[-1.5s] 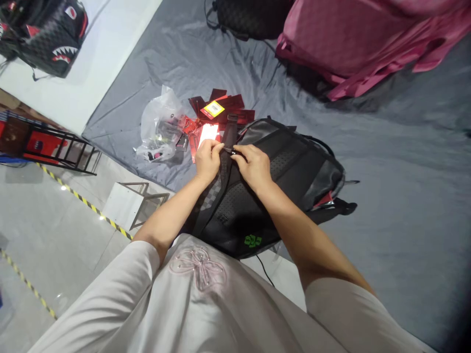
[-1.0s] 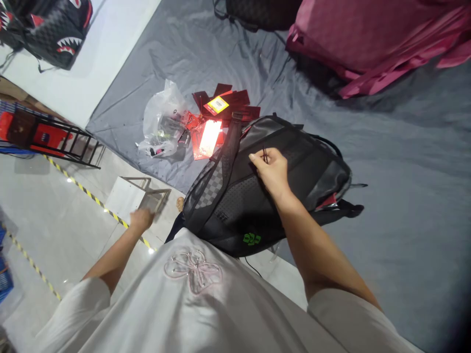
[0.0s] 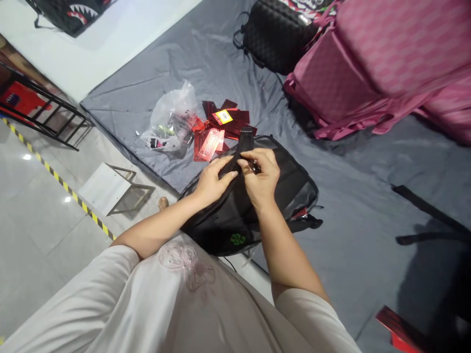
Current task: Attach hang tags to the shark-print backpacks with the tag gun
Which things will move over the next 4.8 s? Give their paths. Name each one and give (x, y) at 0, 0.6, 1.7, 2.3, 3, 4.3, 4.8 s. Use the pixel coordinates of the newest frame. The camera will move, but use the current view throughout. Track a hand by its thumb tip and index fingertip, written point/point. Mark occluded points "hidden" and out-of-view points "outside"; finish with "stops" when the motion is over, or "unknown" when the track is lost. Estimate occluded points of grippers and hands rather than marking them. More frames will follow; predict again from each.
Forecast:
small dark thread snips: (254, 166) (275, 162) (252, 167) (258, 158) (245, 169) (245, 169) (252, 163)
left hand: (235, 172)/(237, 158) (236, 176)/(237, 163) (240, 180)/(239, 164) (238, 170)/(232, 158) (223, 161)/(221, 165) (230, 163)/(224, 160) (229, 164)/(224, 161)
right hand: (241, 159)/(241, 156) (255, 160)/(261, 163) (247, 167)/(247, 165) (243, 158)/(249, 167) (244, 172)/(246, 168) (238, 173)/(238, 169) (248, 166)/(248, 164)

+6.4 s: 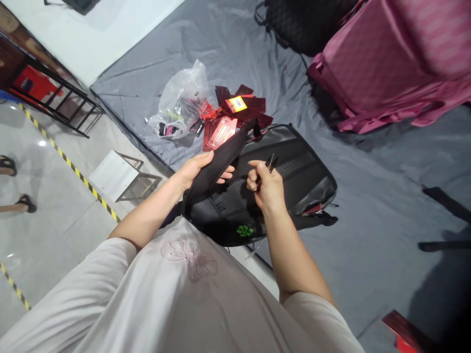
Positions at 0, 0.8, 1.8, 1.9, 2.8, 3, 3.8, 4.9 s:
black checkered shark-print backpack: (258, 186) (271, 182) (243, 186) (243, 186) (277, 220) (299, 231) (364, 279) (421, 291)
small dark thread snips: (271, 163) (205, 173) hidden hidden hidden hidden hidden hidden
yellow gun tool with metal nozzle: hidden hidden hidden hidden (385, 264) outside outside outside
left hand: (217, 149)/(227, 160) (208, 192)/(217, 176) (176, 163)/(175, 155) (176, 163)/(175, 155) (258, 197)/(256, 186) (282, 199)/(277, 193) (354, 262)/(328, 248) unknown
right hand: (257, 161)/(251, 164) (206, 176)/(200, 170) (265, 246)/(270, 245) (265, 244)/(271, 242) (361, 258)/(362, 260) outside/(465, 335) outside outside

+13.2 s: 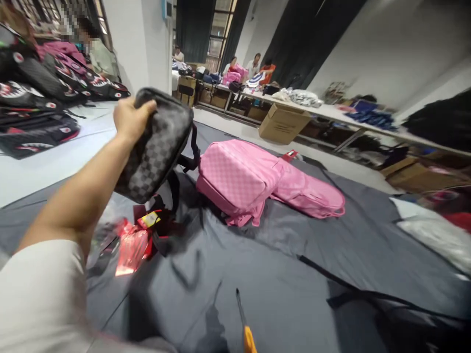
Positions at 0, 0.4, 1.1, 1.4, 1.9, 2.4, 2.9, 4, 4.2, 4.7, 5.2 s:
black checkered shark-print backpack: (155, 147) hidden outside outside outside outside outside outside outside outside outside

